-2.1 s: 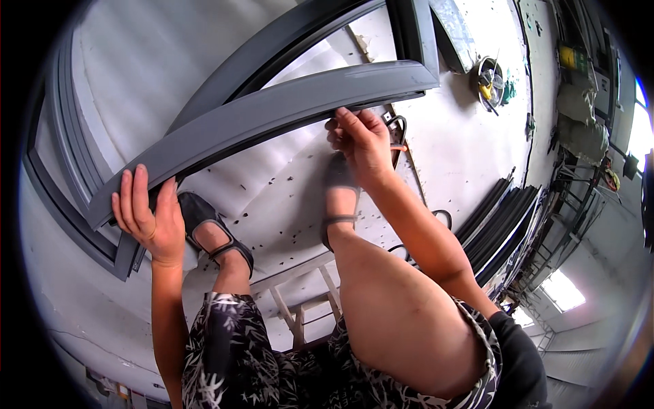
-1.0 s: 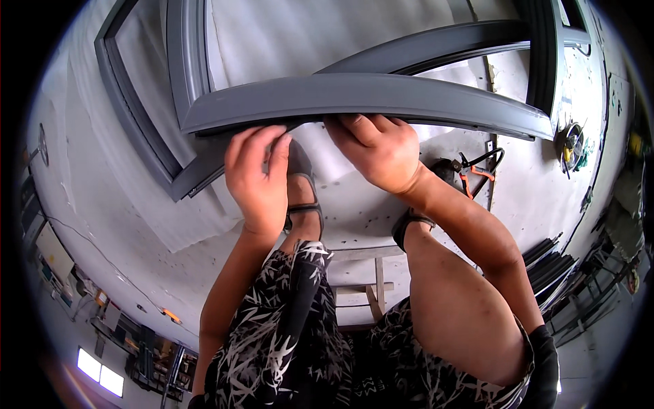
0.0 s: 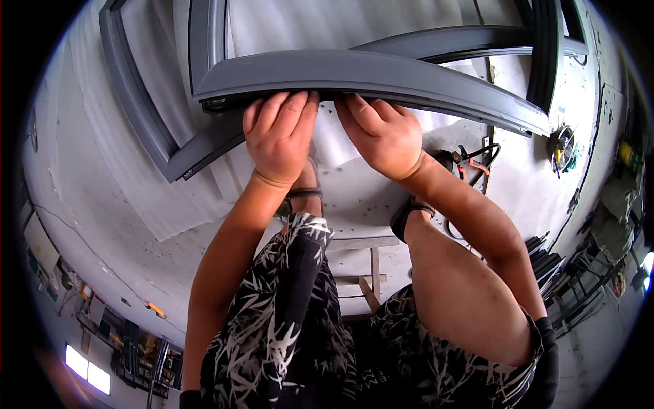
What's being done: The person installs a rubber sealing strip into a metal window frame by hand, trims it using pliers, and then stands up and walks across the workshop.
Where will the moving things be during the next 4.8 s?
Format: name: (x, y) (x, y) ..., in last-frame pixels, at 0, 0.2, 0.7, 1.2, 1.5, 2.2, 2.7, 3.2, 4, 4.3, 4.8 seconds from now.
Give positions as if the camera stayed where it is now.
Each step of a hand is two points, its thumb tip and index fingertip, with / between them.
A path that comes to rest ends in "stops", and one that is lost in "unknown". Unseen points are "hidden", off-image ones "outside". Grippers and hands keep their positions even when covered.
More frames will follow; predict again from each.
dark gray metal window frame: (373, 70) (376, 72) (378, 74) (373, 71) (367, 68) (417, 87) (458, 109) (454, 111) stops
black rubber sealing strip: (347, 96) (353, 96) (356, 98) (350, 97) (343, 96) (376, 114) (395, 142) (383, 144) (363, 148) stops
left hand: (311, 107)/(314, 98) (308, 112)/(313, 99) (305, 113)/(311, 99) (284, 138)/(285, 127) (284, 122)/(285, 111) (284, 151)/(278, 139) (354, 153)/(345, 132) (343, 145)/(346, 144) (341, 147)/(344, 143) (342, 151)/(347, 145) (346, 159)/(346, 148)
right hand: (355, 116)/(345, 103) (361, 122)/(346, 103) (326, 101)/(322, 100) (318, 99)/(314, 99) (311, 101)/(308, 104) (380, 113)/(375, 120) (405, 140)/(396, 138) (386, 138)/(379, 135) (374, 141)/(369, 137) (376, 146)/(369, 142) (374, 146)/(368, 143)

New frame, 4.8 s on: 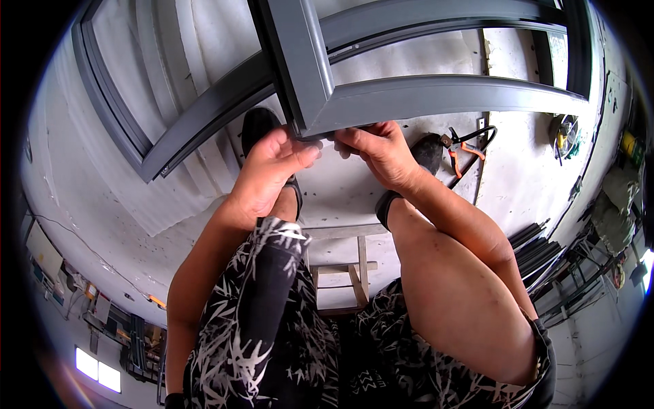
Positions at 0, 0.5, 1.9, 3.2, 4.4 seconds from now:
black rubber sealing strip: (328, 136) (322, 135) (338, 130) stops
left hand: (313, 148)/(316, 135) (304, 133)/(314, 133) (325, 127)/(327, 125) (316, 139)/(322, 139) (307, 140)/(315, 137)
right hand: (344, 132)/(338, 129) (336, 131)/(328, 128) (359, 120)/(350, 121) (369, 126)/(362, 139) (408, 171)/(408, 172)

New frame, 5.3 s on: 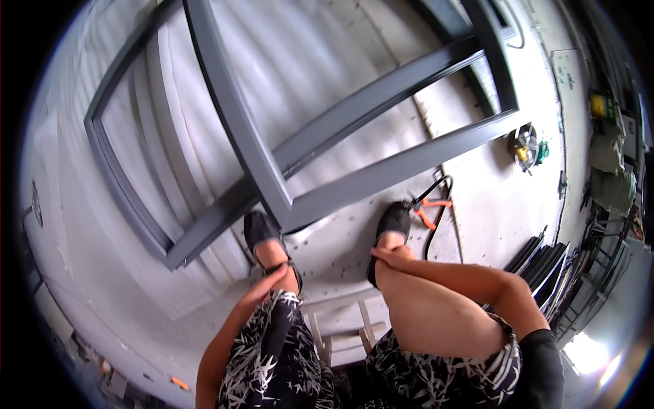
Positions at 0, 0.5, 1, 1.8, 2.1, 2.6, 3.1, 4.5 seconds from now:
left hand: (279, 267)/(294, 282) (253, 306)/(273, 297) outside/(249, 393) outside outside outside outside outside
right hand: (372, 250)/(395, 259) (373, 228)/(387, 235) (392, 261)/(394, 262) unknown

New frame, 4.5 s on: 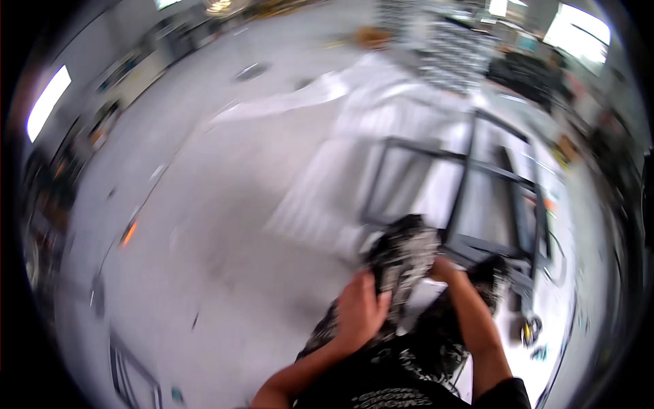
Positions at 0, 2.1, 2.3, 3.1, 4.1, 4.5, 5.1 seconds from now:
left hand: (385, 294)/(367, 271) (514, 382)/(512, 379) (499, 395)/(498, 384) (437, 281)/(441, 252) (430, 279)/(434, 255) (426, 276)/(429, 254) (413, 272)/(415, 249)
right hand: (417, 272)/(417, 266) (412, 272)/(413, 269) (409, 268)/(413, 264) (417, 278)/(419, 269) (434, 288)/(438, 281) (435, 288)/(437, 278) (428, 289)/(434, 282)

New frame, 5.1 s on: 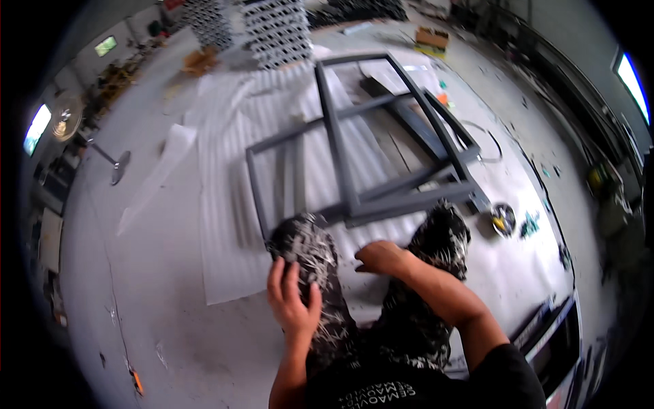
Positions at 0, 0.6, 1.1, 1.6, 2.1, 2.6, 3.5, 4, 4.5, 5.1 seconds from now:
left hand: (314, 284)/(297, 265) (293, 294)/(275, 278) (249, 298)/(238, 278) (220, 303)/(224, 291) (234, 286)/(233, 282) (219, 362)/(219, 370) outside unknown
right hand: (360, 272)/(363, 260) (356, 275)/(355, 267) (412, 238)/(418, 227) (443, 235)/(435, 225) (408, 213)/(414, 211) (193, 281)/(203, 273) (141, 368)/(148, 369) (116, 310)/(118, 306) (133, 365)/(135, 359) (101, 336)/(101, 335)

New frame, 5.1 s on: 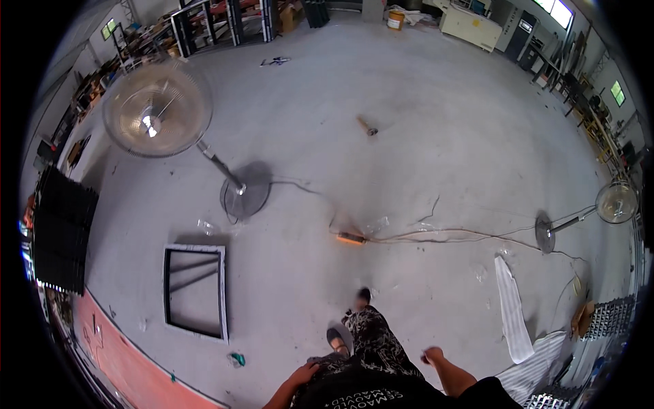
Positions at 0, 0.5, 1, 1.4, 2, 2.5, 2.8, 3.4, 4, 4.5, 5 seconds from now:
left hand: (317, 365)/(314, 361) (295, 230)/(290, 235) (290, 132)/(288, 141) (273, 87)/(273, 94) (246, 72)/(247, 76) (233, 54)/(234, 56) (224, 51)/(225, 53) (197, 52)/(197, 53) (193, 44)/(194, 46) (182, 45)/(182, 45) (190, 31)/(190, 31)
right hand: (420, 350)/(420, 352) (379, 202)/(382, 207) (362, 156)/(366, 160) (352, 101)/(355, 104) (297, 55)/(299, 57) (288, 47)/(290, 48) (255, 27)/(257, 28) (251, 37)/(251, 36) (208, 23)/(209, 24) (222, 33)/(222, 33) (211, 25)/(211, 26)

